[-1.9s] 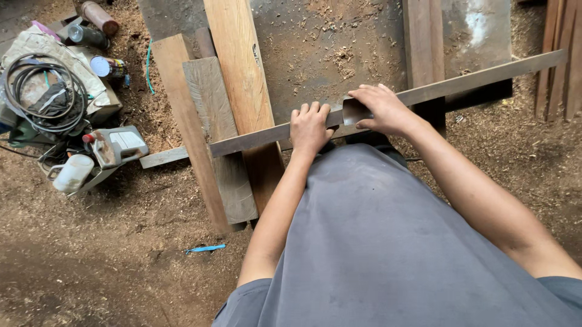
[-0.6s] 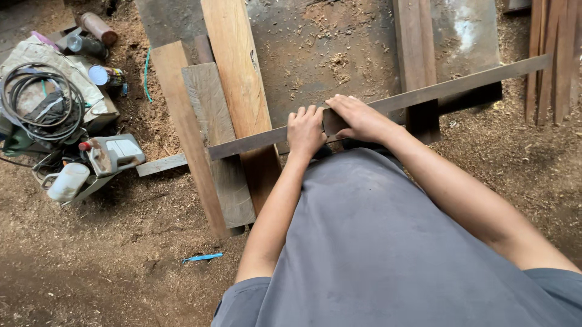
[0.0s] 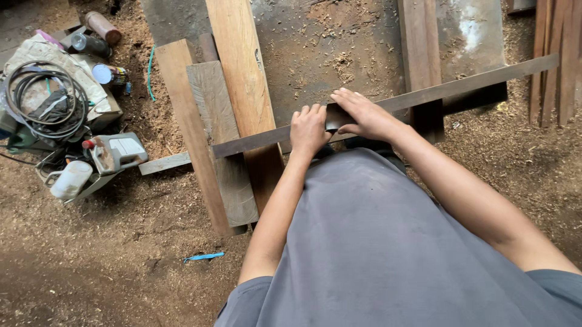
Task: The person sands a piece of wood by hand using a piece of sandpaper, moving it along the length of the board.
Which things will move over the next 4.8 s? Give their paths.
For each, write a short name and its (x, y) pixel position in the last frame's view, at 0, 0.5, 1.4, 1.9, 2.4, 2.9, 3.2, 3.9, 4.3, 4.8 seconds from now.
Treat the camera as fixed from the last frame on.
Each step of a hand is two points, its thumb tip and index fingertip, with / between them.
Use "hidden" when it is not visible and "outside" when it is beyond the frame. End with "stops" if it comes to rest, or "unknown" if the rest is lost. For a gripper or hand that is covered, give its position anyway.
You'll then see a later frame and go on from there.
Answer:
long dark brown wooden board: (385, 106) (389, 106) (403, 95) (406, 96) (411, 94) (407, 99) (410, 98) (403, 99) (409, 99) (402, 98)
piece of dark sandpaper: (339, 115) (349, 112) (351, 111) (367, 104) (385, 99) (375, 103) (359, 108) (399, 100) (382, 105) (369, 107)
left hand: (328, 131)/(324, 111) (330, 132)/(330, 103) (328, 126)/(326, 110) (322, 125)/(317, 109) (320, 125)/(316, 109) (326, 125)/(322, 104) (325, 117)/(326, 109) (333, 120)/(325, 108) (333, 120)/(326, 112) (329, 127)/(322, 103)
right hand: (341, 132)/(334, 96) (350, 127)/(345, 94) (353, 123)/(346, 93) (364, 118)/(359, 89) (381, 114)/(382, 81) (373, 117)/(368, 83) (362, 123)/(352, 95) (400, 115)/(398, 82) (381, 119)/(375, 87) (368, 123)/(360, 86)

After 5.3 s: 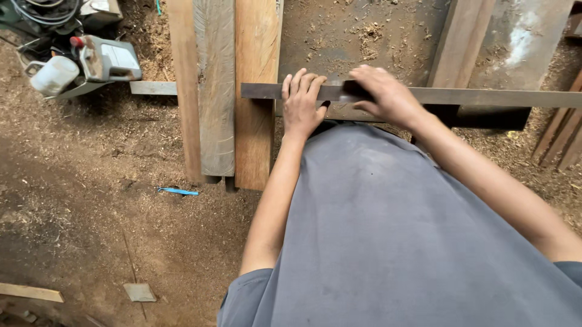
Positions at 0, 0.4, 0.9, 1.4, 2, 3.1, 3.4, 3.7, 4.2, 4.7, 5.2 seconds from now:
long dark brown wooden board: (418, 95) (421, 95) (429, 98) (435, 97) (405, 102) (377, 99) (376, 102) (376, 100) (376, 101) (370, 94) (355, 101)
piece of dark sandpaper: (356, 90) (324, 87) (421, 90) (418, 91) (424, 92) (473, 78) (423, 87) (444, 81) (429, 47) (395, 67) (395, 67)
left hand: (324, 106)/(323, 78) (324, 95)/(313, 69) (362, 98)/(375, 83) (367, 111)/(376, 87) (344, 109)/(353, 90) (344, 116)/(361, 79) (343, 118)/(358, 81) (344, 116)/(359, 80) (347, 120)/(360, 80) (351, 114)/(366, 71) (349, 110)/(365, 77)
right hand: (355, 107)/(353, 73) (327, 110)/(323, 69) (408, 110)/(414, 78) (397, 114)/(402, 80) (395, 118)/(398, 82) (434, 100)/(430, 94) (400, 109)/(395, 103) (410, 104)/(408, 99) (402, 72)/(404, 71) (395, 117)/(405, 71) (414, 110)/(407, 73)

